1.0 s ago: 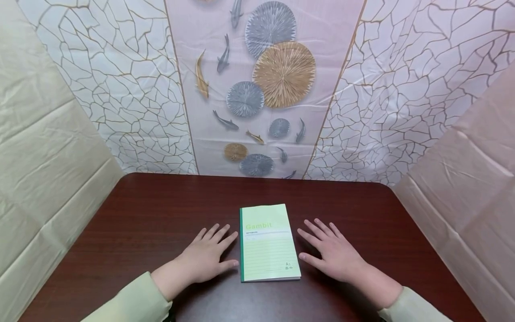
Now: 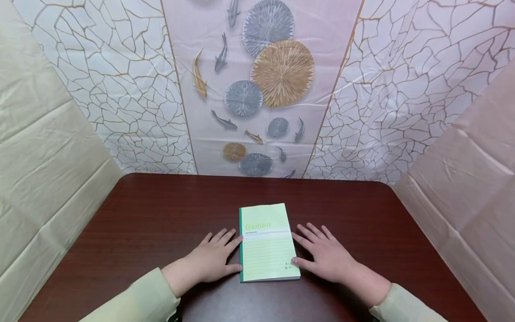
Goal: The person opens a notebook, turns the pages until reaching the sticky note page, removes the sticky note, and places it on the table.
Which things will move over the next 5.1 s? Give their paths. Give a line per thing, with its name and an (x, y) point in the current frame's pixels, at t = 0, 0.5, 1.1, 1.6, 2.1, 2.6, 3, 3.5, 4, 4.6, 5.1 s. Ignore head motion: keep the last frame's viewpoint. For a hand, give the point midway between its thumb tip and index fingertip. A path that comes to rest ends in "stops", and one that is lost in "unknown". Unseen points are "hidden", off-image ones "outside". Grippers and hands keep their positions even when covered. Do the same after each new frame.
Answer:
green-covered notebook: (267, 241) (267, 240) (267, 240) (267, 239) (267, 238) (265, 242) (262, 243) (260, 246) (258, 244) (256, 243) (251, 243)
right hand: (296, 245) (296, 243) (296, 241) (295, 232) (291, 223) (278, 222) (269, 227) (264, 232) (267, 241) (288, 244) (292, 244)

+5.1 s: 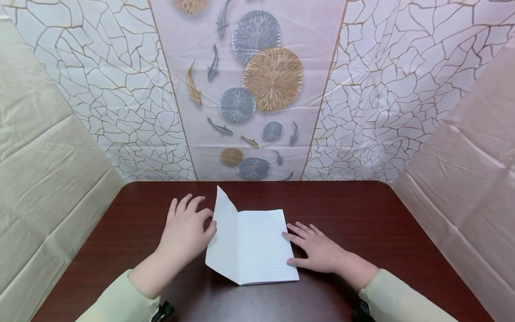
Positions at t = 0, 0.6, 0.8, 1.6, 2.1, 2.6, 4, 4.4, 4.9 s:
left hand: (218, 219) (207, 223) (202, 226) (196, 241) (198, 242) (215, 247) (255, 261) unknown

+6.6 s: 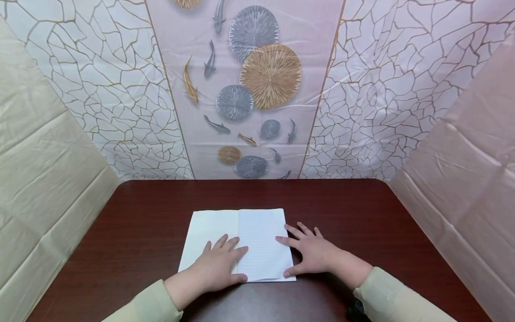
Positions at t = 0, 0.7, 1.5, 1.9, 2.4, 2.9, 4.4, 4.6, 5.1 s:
green-covered notebook: (241, 243) (240, 234) (237, 238) (236, 238) (234, 233) (239, 224) (237, 245) stops
left hand: (253, 260) (261, 269) (269, 268) (268, 264) (265, 261) (261, 256) (208, 251) (204, 252) (193, 259)

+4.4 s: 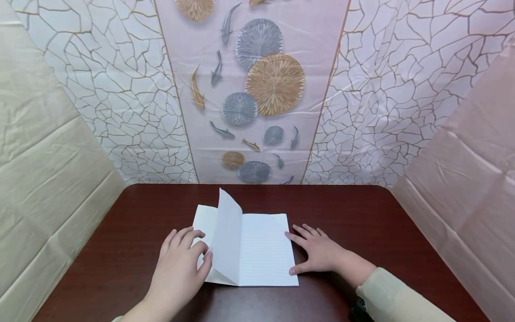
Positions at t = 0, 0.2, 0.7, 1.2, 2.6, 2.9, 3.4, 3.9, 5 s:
left hand: (212, 253) (209, 254) (197, 261) (189, 269) (191, 273) (200, 269) (229, 255) (251, 252) (254, 256)

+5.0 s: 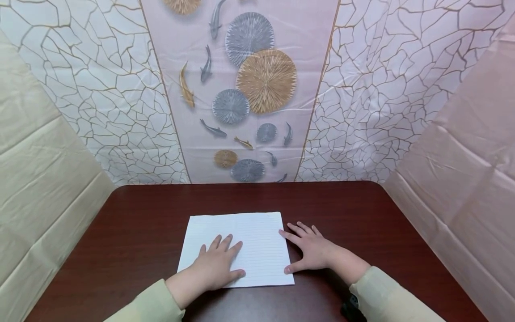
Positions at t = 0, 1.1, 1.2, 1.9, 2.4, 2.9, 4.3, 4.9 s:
green-covered notebook: (242, 250) (243, 250) (243, 250) (236, 243) (235, 242) (235, 242) (249, 242) (237, 248)

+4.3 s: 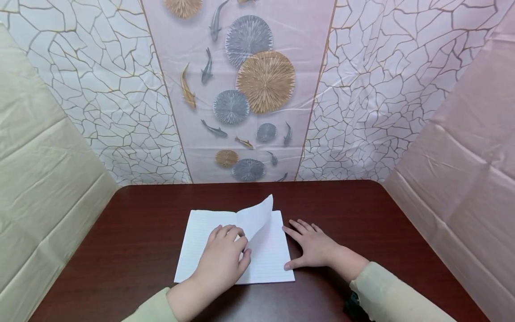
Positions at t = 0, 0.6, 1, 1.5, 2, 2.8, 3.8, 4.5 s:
green-covered notebook: (249, 240) (237, 245) stops
left hand: (250, 250) (222, 244) (202, 251) (188, 264) (184, 276) (185, 280) (202, 266) (239, 249)

